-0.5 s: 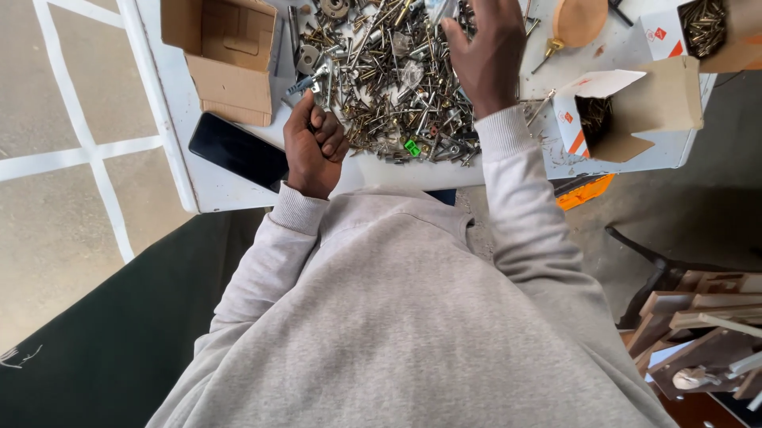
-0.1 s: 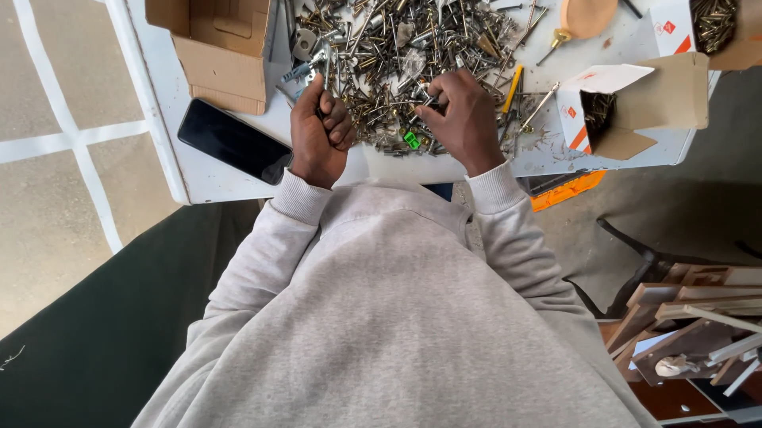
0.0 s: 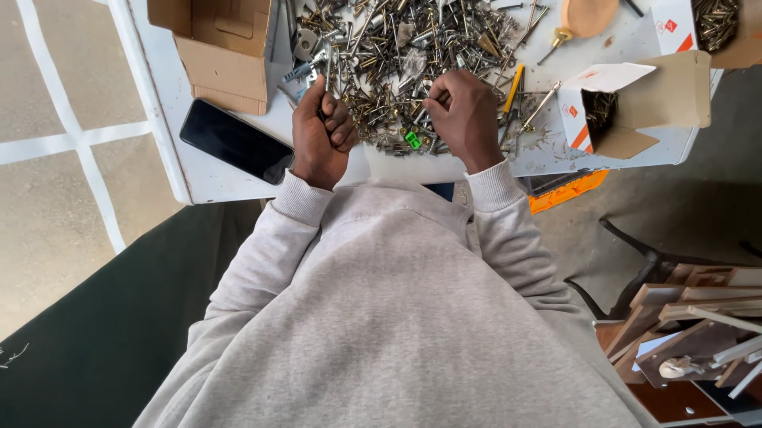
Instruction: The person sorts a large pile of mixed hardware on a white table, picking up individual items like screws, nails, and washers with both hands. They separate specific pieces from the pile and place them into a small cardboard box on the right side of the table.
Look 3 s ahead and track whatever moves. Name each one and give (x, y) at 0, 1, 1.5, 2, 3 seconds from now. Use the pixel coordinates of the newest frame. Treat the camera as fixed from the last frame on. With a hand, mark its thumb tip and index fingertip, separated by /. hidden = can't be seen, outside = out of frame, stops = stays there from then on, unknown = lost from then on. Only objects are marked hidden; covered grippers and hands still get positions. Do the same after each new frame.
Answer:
bunch of brass screws: (323, 112) (362, 121) (351, 121) (351, 121) (343, 113)
left hand: (322, 77)/(325, 112) (356, 87)/(384, 100) (350, 85)/(361, 115) (340, 83)/(362, 105) (316, 80)/(362, 82)
right hand: (425, 100)/(435, 103) (401, 118)/(398, 107) (442, 45)/(452, 49) (424, 64)/(434, 67) (430, 78)/(442, 72)

